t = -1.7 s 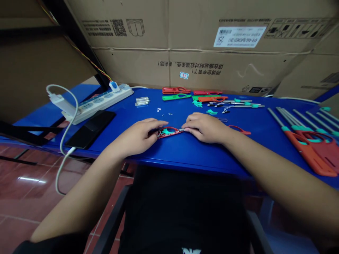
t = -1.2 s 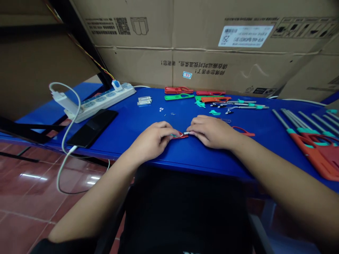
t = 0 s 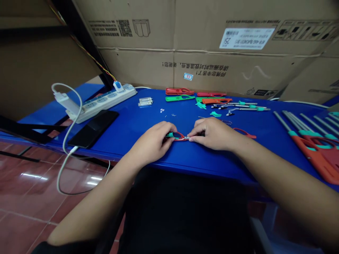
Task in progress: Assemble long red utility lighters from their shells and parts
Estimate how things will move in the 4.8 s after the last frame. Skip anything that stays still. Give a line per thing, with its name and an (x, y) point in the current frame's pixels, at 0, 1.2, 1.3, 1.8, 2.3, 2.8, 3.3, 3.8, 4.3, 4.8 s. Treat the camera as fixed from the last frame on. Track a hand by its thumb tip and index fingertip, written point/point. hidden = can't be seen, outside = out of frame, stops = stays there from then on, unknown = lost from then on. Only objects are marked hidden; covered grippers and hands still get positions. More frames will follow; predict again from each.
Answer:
open red lighter body with metal tube and teal trigger: (181, 138) (197, 150) (197, 150) (197, 151) (192, 153) stops
red lighter cover shell: (243, 133) (231, 132) (230, 132) (222, 132) (184, 149) (183, 151) (183, 153) (184, 153) stops
left hand: (172, 139)/(177, 135) (177, 151)/(182, 143) (176, 151)/(181, 141) (171, 147)/(175, 140) (172, 155)/(175, 139) (173, 158)/(178, 144) (173, 159)/(177, 151) (171, 160)/(175, 151) (172, 159)/(177, 150) (175, 158)/(179, 148)
right hand: (191, 138)/(187, 139) (244, 139)/(236, 129) (239, 138)/(234, 130) (228, 139)/(223, 131) (195, 155)/(186, 147) (193, 156)/(184, 149) (192, 159)/(187, 153) (199, 158)/(192, 143) (206, 157)/(206, 158) (196, 156)/(187, 144)

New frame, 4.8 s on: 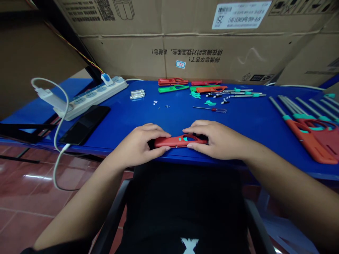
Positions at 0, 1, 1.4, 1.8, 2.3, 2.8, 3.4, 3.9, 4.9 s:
open red lighter body with metal tube and teal trigger: (186, 145) (187, 145) (186, 145) (185, 145) (184, 144) (182, 141) (182, 137) (181, 135) (179, 138)
red lighter cover shell: (179, 141) (179, 143) (178, 143) (177, 142) (177, 142) (175, 137) (176, 133) (175, 132) (174, 134)
left hand: (169, 148)/(172, 139) (167, 150)/(174, 140) (166, 150)/(174, 140) (167, 152)/(173, 140) (166, 150)/(173, 138) (164, 144)/(172, 136) (165, 139)/(174, 134) (166, 136)/(173, 134) (171, 142)/(171, 136)
right hand: (190, 145)/(181, 134) (194, 148)/(194, 139) (195, 145)/(190, 144) (194, 145)/(190, 148) (193, 146)/(191, 142) (189, 141)/(185, 138) (190, 132)/(185, 136) (190, 137)/(185, 133) (183, 138)/(182, 137)

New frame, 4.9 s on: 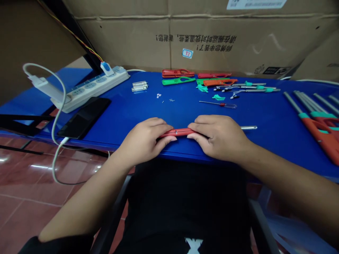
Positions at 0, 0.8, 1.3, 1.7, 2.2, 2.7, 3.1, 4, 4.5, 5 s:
open red lighter body with metal tube and teal trigger: (185, 134) (188, 139) (194, 139) (197, 145) (198, 144) (198, 142) (197, 142) (195, 144) stops
red lighter cover shell: (179, 131) (181, 135) (185, 136) (188, 141) (189, 139) (189, 138) (188, 138) (184, 140) (186, 136) (186, 132)
left hand: (176, 139)/(176, 132) (178, 143)/(179, 130) (185, 147)/(183, 135) (182, 146)/(189, 136) (183, 145)/(191, 134) (183, 145)/(190, 134) (183, 145)/(189, 134) (189, 147)/(188, 135) (187, 142)/(188, 134) (187, 139)/(187, 132)
right hand: (189, 134)/(188, 134) (192, 140)/(191, 138) (210, 144)/(206, 135) (212, 146)/(209, 145) (217, 143)/(207, 142) (217, 142)/(207, 141) (213, 141)/(208, 140) (208, 141)/(205, 144) stops

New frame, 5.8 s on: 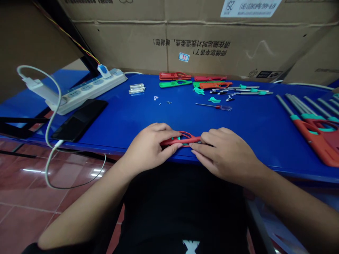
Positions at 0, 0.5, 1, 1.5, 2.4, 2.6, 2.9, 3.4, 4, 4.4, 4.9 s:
small screwdriver with clear and red handle: (218, 107) (218, 107) (218, 107) (218, 107) (218, 107) (218, 107) (218, 107) (218, 107) (218, 107) (220, 107) (209, 133)
left hand: (181, 145)/(184, 135) (176, 145)/(184, 135) (175, 145)/(179, 135) (174, 152)/(178, 146) (175, 147)/(179, 145) (175, 147)/(178, 145) (173, 147)/(179, 147) (174, 148)/(179, 145) (172, 148)/(178, 147) stops
right hand: (197, 151)/(194, 150) (194, 153)/(191, 150) (193, 153)/(190, 146) (194, 153)/(190, 147) (196, 146)/(194, 149) (196, 146)/(195, 149) (196, 146)/(195, 148) (196, 148)/(191, 148) (218, 113)/(216, 108) (223, 107)/(221, 107) (211, 136)/(203, 134)

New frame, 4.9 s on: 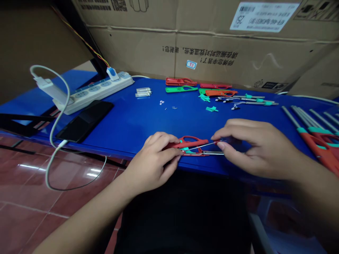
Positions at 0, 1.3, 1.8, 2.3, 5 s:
small screwdriver with clear and red handle: (216, 143) (216, 151) (220, 152) stops
left hand: (177, 157)/(184, 154) (178, 154)/(183, 156) (178, 154)/(183, 156) (180, 154)/(183, 156) (180, 155)/(192, 142)
right hand: (219, 146)/(211, 143) (219, 152)/(207, 153) unknown

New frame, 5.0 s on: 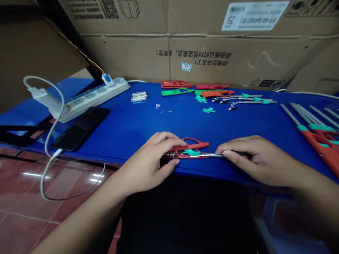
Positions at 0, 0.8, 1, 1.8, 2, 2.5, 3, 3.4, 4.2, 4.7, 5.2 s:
open red lighter body with metal tube and teal trigger: (192, 155) (190, 151) (189, 151) (186, 153) (186, 154) (183, 154) (183, 155) (183, 155) (184, 155) (182, 156) (180, 156)
red lighter cover shell: (185, 146) (169, 125) (164, 127) (160, 128) stops
small screwdriver with clear and red handle: (220, 155) (231, 133) stops
left hand: (176, 160)/(188, 146) (166, 129)/(166, 116) (163, 131)/(165, 121) (178, 160)/(183, 150) (178, 160)/(182, 149) (176, 160)/(179, 154) (176, 160)/(184, 148) (175, 161)/(184, 149) (175, 161)/(182, 164) (176, 161)/(180, 164) (175, 161)/(182, 144)
right hand: (226, 155)/(219, 157) (206, 154)/(198, 150) (198, 154)/(194, 154) (197, 153)/(194, 158) (194, 156)/(191, 160) (189, 157)/(188, 164) (194, 162)/(191, 168) (188, 156)/(190, 167) (191, 158)/(188, 166) (192, 157)/(195, 170) (187, 158)/(195, 166)

